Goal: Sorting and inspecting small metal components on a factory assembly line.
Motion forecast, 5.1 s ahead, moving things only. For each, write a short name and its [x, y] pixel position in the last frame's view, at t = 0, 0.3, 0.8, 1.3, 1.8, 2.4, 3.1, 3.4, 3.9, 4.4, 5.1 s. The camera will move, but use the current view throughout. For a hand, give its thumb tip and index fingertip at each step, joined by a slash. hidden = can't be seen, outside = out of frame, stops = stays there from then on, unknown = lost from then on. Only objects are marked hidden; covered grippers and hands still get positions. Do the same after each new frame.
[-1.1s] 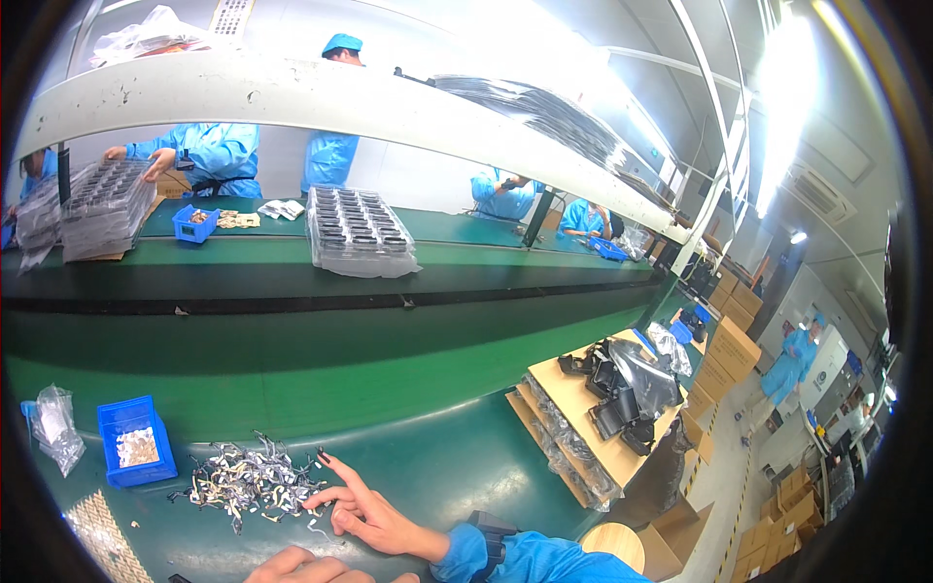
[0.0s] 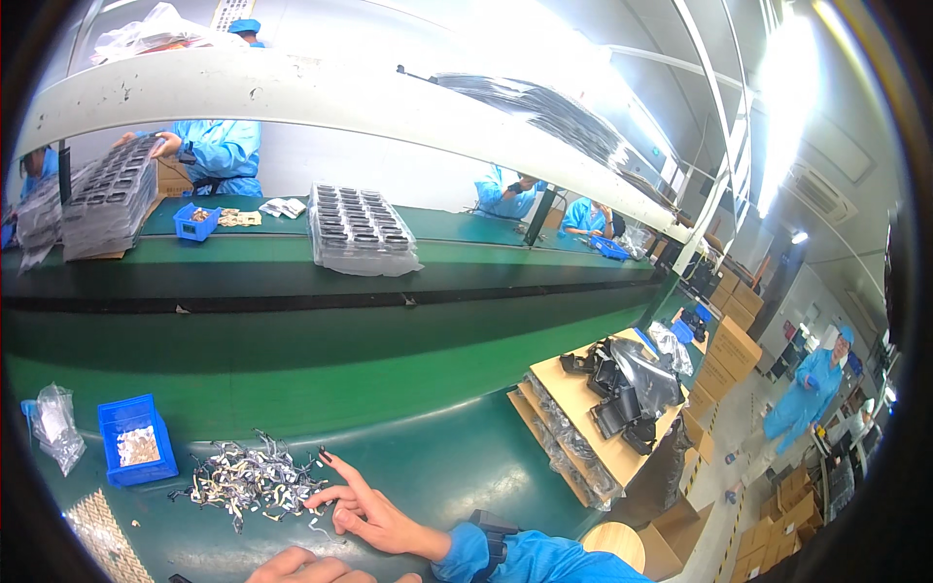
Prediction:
right hand: [332, 512]/[327, 455] [331, 511]/[326, 453] [331, 511]/[326, 455] [331, 512]/[326, 454] [329, 512]/[324, 453] [335, 515]/[329, 455] [347, 510]/[345, 449] [347, 510]/[344, 450] [346, 513]/[342, 453] [346, 501]/[342, 446] [343, 501]/[340, 443]

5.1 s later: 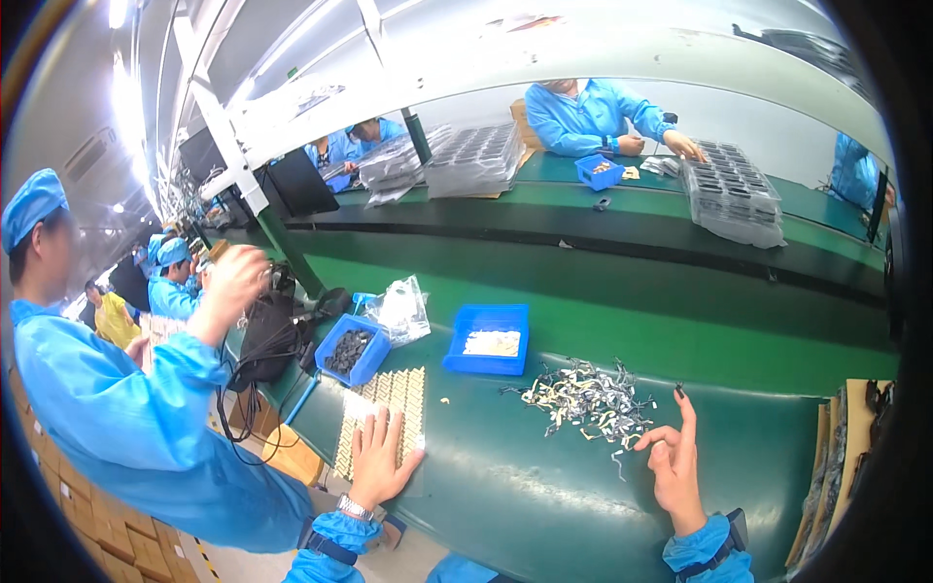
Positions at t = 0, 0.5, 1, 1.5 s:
sheet of pale yellow adhesive pieces: [380, 426] [389, 439] [395, 438] [398, 434]
left hand: [422, 454]/[395, 415] [429, 477]/[406, 431] [414, 458]/[408, 426] [351, 379]/[351, 374]

